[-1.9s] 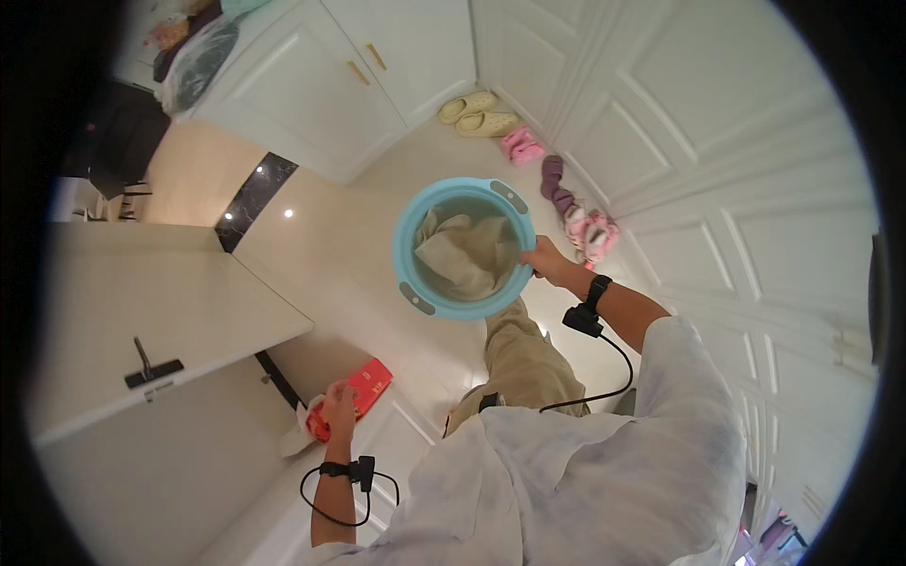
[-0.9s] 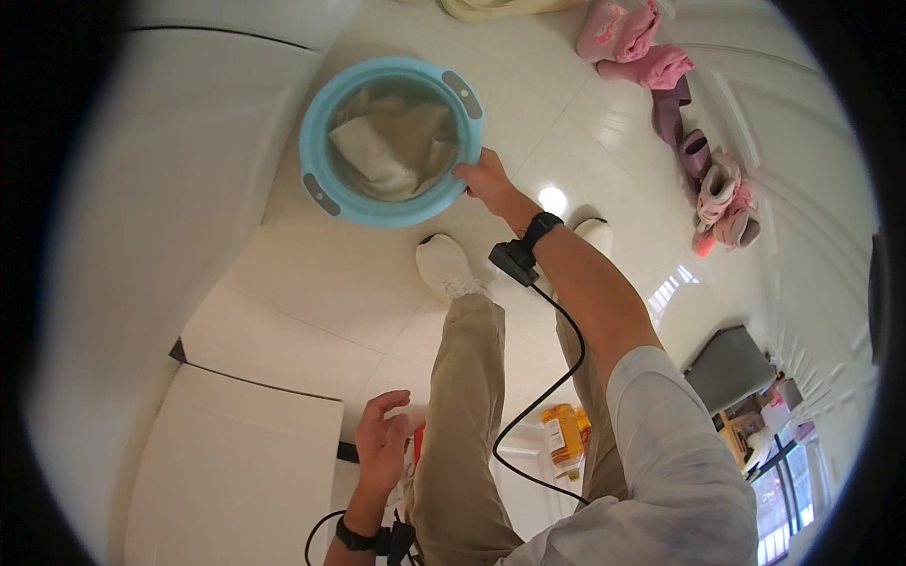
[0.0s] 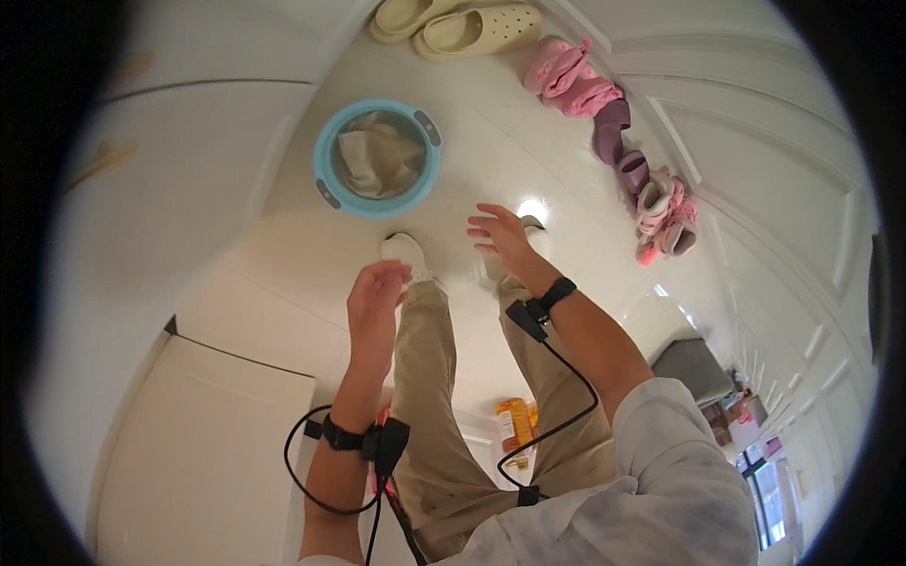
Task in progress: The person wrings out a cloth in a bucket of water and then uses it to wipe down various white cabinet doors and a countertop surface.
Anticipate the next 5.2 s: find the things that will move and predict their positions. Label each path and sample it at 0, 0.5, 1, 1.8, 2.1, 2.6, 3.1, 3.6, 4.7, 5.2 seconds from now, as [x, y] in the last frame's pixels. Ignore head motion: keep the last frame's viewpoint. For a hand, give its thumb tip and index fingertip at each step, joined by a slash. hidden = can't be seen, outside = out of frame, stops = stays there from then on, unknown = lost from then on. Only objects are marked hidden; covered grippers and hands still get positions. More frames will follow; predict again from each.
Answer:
off-white cloth: [378, 157] [378, 157] [378, 157] [378, 157] [384, 144] [361, 162] [365, 191] [358, 179] [361, 156] [362, 160]
left hand: [393, 275]/[400, 265] [400, 279]/[409, 276] [386, 281]/[393, 280] [372, 230]/[376, 216] [271, 211]/[270, 192] [270, 238]/[266, 220] [349, 215]/[333, 183] [348, 199]/[339, 198] [339, 174]/[332, 174] [341, 188]/[334, 181]
right hand: [475, 219]/[476, 208] [502, 242]/[501, 231] [509, 258]/[508, 246] [414, 164]/[417, 151] [390, 159]/[398, 154] [357, 180]/[353, 177] [348, 212]/[335, 213] [348, 182]/[344, 180] [349, 160]/[344, 157] [364, 152]/[363, 139]

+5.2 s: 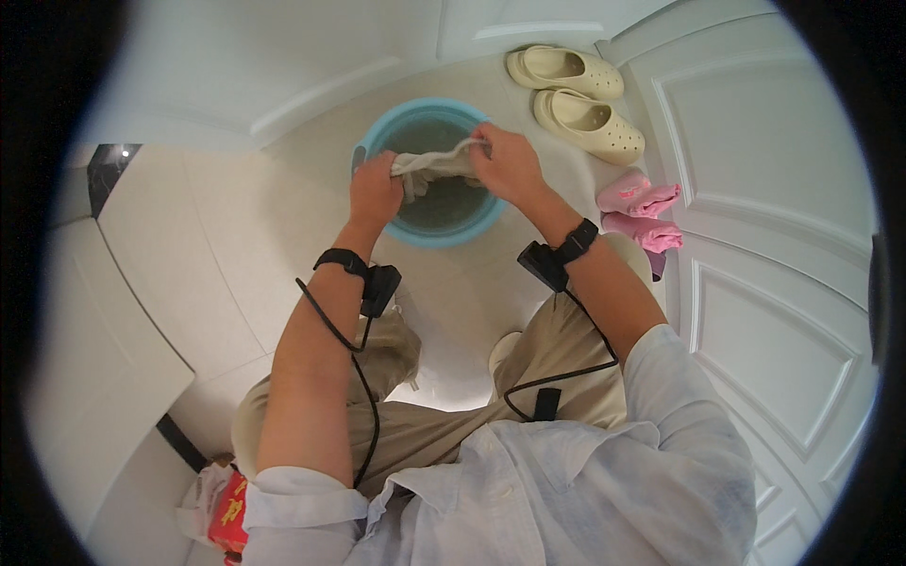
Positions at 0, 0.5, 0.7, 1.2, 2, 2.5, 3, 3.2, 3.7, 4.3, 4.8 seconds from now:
off-white cloth: [432, 166] [417, 177] [420, 180] [431, 196] [436, 160] [423, 155] [422, 168] [426, 191] [415, 191] [428, 176] [411, 198]
left hand: [402, 173]/[400, 161] [429, 222]/[412, 213] [428, 220]/[419, 207] [412, 216]/[419, 194] [425, 177]/[424, 158] [411, 137]/[404, 107] [384, 178]/[387, 131] [401, 196]/[411, 151] [401, 206]/[404, 188] [397, 185]/[402, 145] [395, 199]/[401, 186]
right hand: [469, 148]/[474, 137] [451, 206]/[442, 181] [462, 206]/[455, 186] [463, 196]/[462, 181] [448, 180]/[444, 158] [410, 202]/[406, 166] [427, 175]/[412, 187] [427, 208]/[412, 218] [437, 206]/[429, 187] [434, 173]/[417, 195] [416, 227]/[422, 215]

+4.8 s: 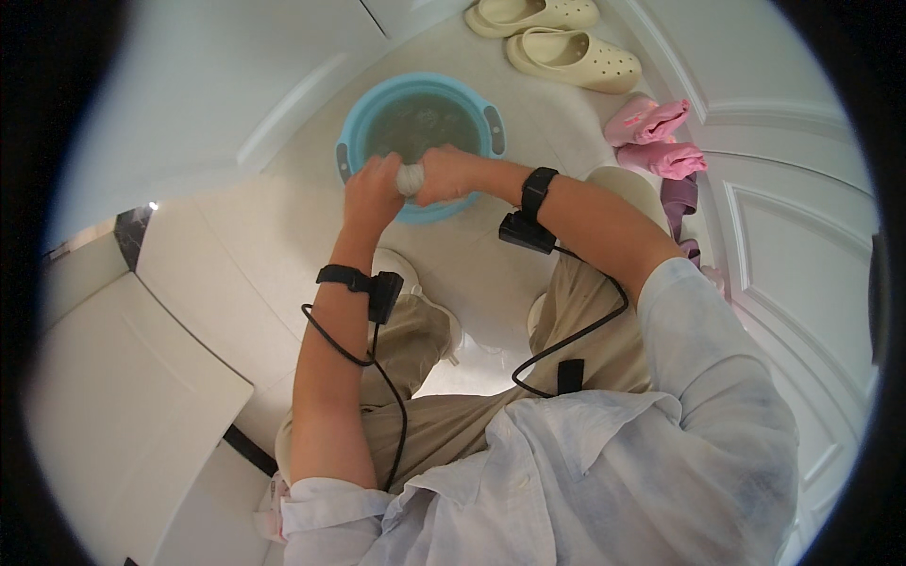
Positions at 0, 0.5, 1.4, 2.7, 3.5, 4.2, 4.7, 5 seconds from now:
off-white cloth: [409, 178] [404, 176] [554, 456] outside outside outside stops
left hand: [396, 182]/[397, 169] [408, 185]/[400, 171] [541, 431]/[503, 295] outside outside outside [757, 560]/[762, 553] outside/[760, 560]
right hand: [422, 204]/[427, 191] [425, 190]/[427, 176] [639, 473]/[645, 380] outside outside outside outside outside

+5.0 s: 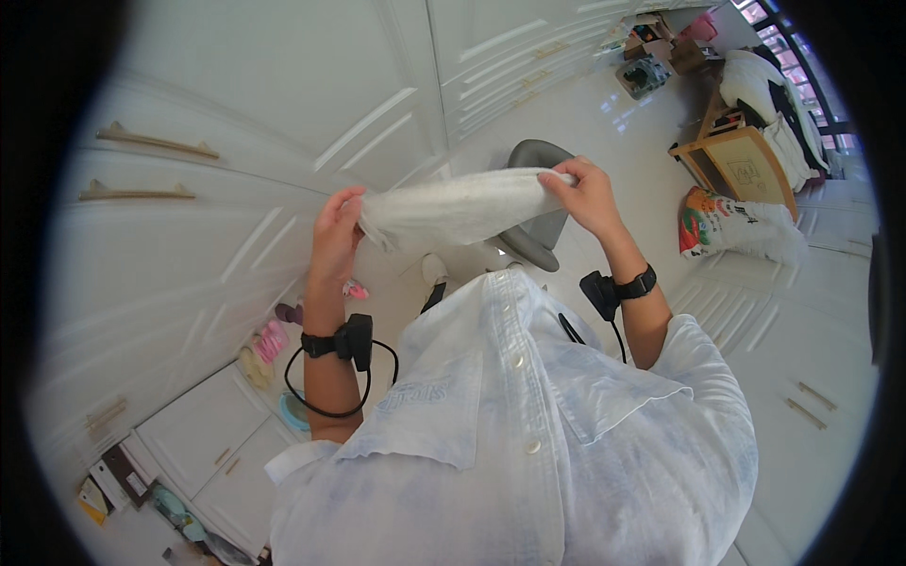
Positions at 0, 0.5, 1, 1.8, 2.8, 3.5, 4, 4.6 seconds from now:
off-white cloth: [456, 207] [444, 191] [444, 179] [446, 192] [438, 217] [411, 136] hidden outside
left hand: [355, 201]/[360, 190] [333, 197]/[331, 193] [322, 178]/[332, 184] [393, 171]/[398, 170] [409, 343]/[408, 356] [403, 337]/[400, 351] [202, 169]/[175, 168] [193, 123]/[123, 169]
right hand: [542, 183]/[549, 176] [538, 177]/[553, 182] [552, 146]/[556, 163] [471, 161]/[461, 179] [449, 185]/[430, 193] [428, 105]/[402, 114] outside [208, 34]/[164, 15]

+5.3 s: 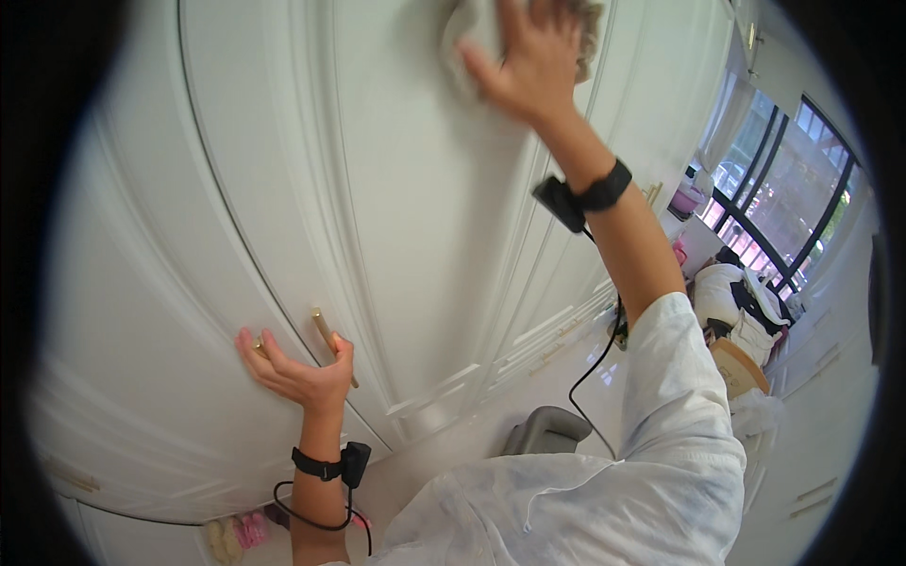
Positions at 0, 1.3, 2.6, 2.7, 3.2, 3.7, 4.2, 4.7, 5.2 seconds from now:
off-white cloth: [521, 42] hidden hidden hidden [409, 69] [471, 232] [438, 327] [409, 325] [313, 206]
left hand: [324, 333]/[261, 330] [343, 334]/[288, 323] [342, 325]/[292, 323] [336, 332]/[286, 333] [327, 346]/[268, 345] [300, 347]/[238, 343] [285, 351]/[223, 342] [281, 350]/[219, 343] [286, 361]/[202, 350]

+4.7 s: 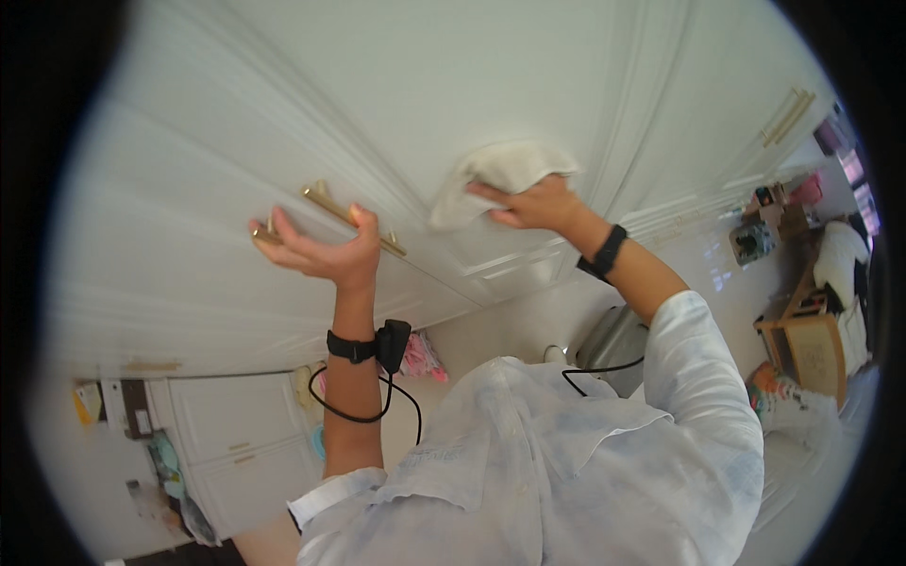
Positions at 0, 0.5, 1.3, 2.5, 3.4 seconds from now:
off-white cloth: [503, 175] [347, 47] [105, 165] [177, 164] [77, 83]
left hand: [347, 204]/[272, 207] [332, 221]/[235, 225] [109, 156]/[67, 132] [213, 142]/[152, 100] unknown
right hand: [491, 205]/[467, 180] [334, 107]/[286, 53] [152, 190]/[106, 174] [281, 230]/[275, 233] [267, 225]/[281, 224]

